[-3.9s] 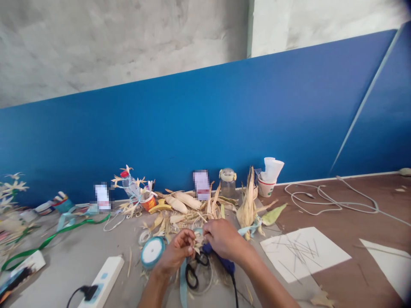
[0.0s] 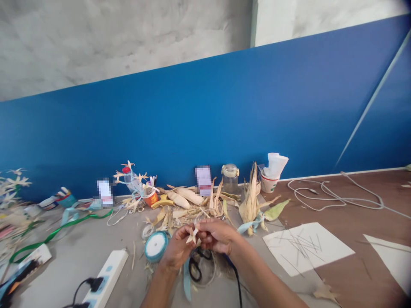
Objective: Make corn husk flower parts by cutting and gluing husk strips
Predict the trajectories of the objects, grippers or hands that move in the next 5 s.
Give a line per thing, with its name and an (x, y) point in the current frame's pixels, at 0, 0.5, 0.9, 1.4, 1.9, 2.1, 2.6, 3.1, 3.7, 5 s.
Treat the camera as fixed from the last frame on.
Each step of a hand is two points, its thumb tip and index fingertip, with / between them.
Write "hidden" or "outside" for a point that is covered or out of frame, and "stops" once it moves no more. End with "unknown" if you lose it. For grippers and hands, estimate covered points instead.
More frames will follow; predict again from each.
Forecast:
small corn husk flower with trailing strip: (193, 235) (190, 233) (184, 228) (180, 225) (180, 225) (179, 223) (178, 222) (178, 221) (184, 221) (191, 226)
blue hot glue gun: (226, 258) (226, 258) (226, 258) (211, 241) (213, 242) (216, 240) (210, 231) (211, 218) (205, 228) (231, 210)
left hand: (195, 240)/(192, 237) (192, 237)/(188, 234) (187, 230)/(183, 228) (184, 227)/(180, 226) (185, 226)/(181, 228) (183, 225)/(180, 228) (180, 222)/(178, 226) (182, 223)/(179, 227) (182, 222)/(179, 221) (196, 226)/(195, 228)

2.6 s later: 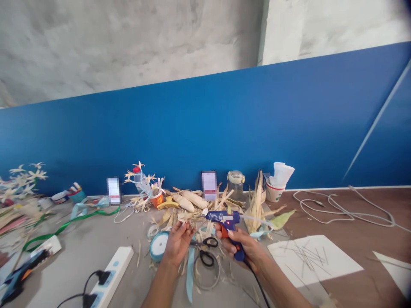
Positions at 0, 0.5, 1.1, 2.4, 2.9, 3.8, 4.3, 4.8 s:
small corn husk flower with trailing strip: (184, 222) (185, 222) (190, 222) (197, 227) (207, 233) (190, 221) stops
blue hot glue gun: (226, 224) (224, 215) (219, 224) (240, 211) (238, 212) (219, 224) stops
left hand: (187, 223)/(184, 227) (189, 224)/(186, 228) (189, 223)/(185, 222) (202, 227)/(200, 231) (210, 233)/(208, 236) (194, 221)/(189, 226) stops
right hand: (228, 230)/(220, 228) (218, 223)/(217, 225) (208, 242)/(207, 240) (216, 225)/(220, 224) (215, 226)/(217, 226) (207, 240)/(209, 242) (206, 243)/(206, 239) (207, 241)/(204, 237)

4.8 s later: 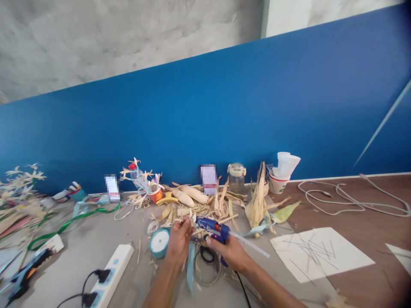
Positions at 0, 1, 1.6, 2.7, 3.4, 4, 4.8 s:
blue hot glue gun: (215, 230) (217, 230) (217, 229) (217, 230) (221, 225) (233, 223) (234, 227)
right hand: (206, 239)/(203, 234) (207, 239)/(201, 230) (208, 238)/(201, 228) (207, 241)/(200, 230) (211, 232)/(211, 231) (242, 234)/(238, 223) (242, 237)/(241, 227)

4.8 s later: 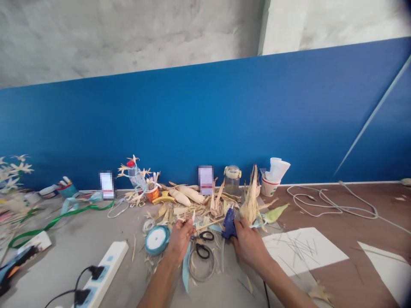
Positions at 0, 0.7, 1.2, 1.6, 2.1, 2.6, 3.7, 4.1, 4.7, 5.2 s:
blue hot glue gun: (229, 225) (244, 230) stops
right hand: (236, 236)/(234, 226) (201, 214)/(201, 221) (205, 215)/(205, 219) (209, 211)/(208, 216) (202, 217)/(201, 222) (202, 219)/(201, 223) (202, 220)/(201, 225) (201, 221)/(201, 226) (200, 219)/(202, 224) (200, 219)/(202, 222)

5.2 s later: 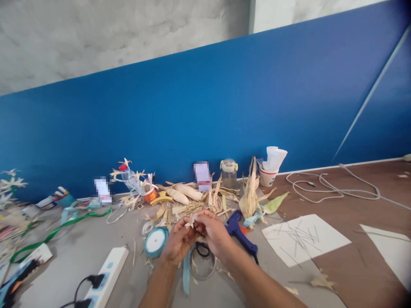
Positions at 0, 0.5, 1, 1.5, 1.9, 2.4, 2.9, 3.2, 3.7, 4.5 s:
right hand: (196, 219)/(198, 221) (197, 218)/(199, 222) (198, 218)/(200, 222) (206, 214)/(200, 217) (197, 215)/(200, 222) (195, 219)/(197, 222) (195, 218)/(196, 221) (206, 203)/(201, 211) (197, 218)/(199, 222) (192, 222)/(196, 222)

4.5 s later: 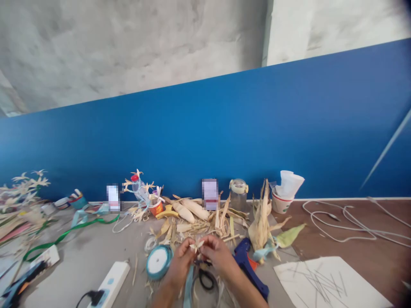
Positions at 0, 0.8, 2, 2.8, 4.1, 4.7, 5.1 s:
small corn husk flower with trailing strip: (196, 246) (200, 245) (204, 247) (203, 250) (202, 255) (202, 255) (192, 242)
left hand: (196, 245)/(196, 250) (199, 245)/(198, 251) (202, 249)/(205, 257) (203, 257)/(205, 267) (200, 258)/(200, 270) (201, 258)/(201, 271) (192, 244)/(195, 250)
right hand: (197, 246)/(201, 246) (197, 245)/(204, 248) (205, 238)/(208, 248) (201, 245)/(208, 253) (206, 242)/(209, 251) (205, 244)/(210, 249) (209, 237)/(211, 242)

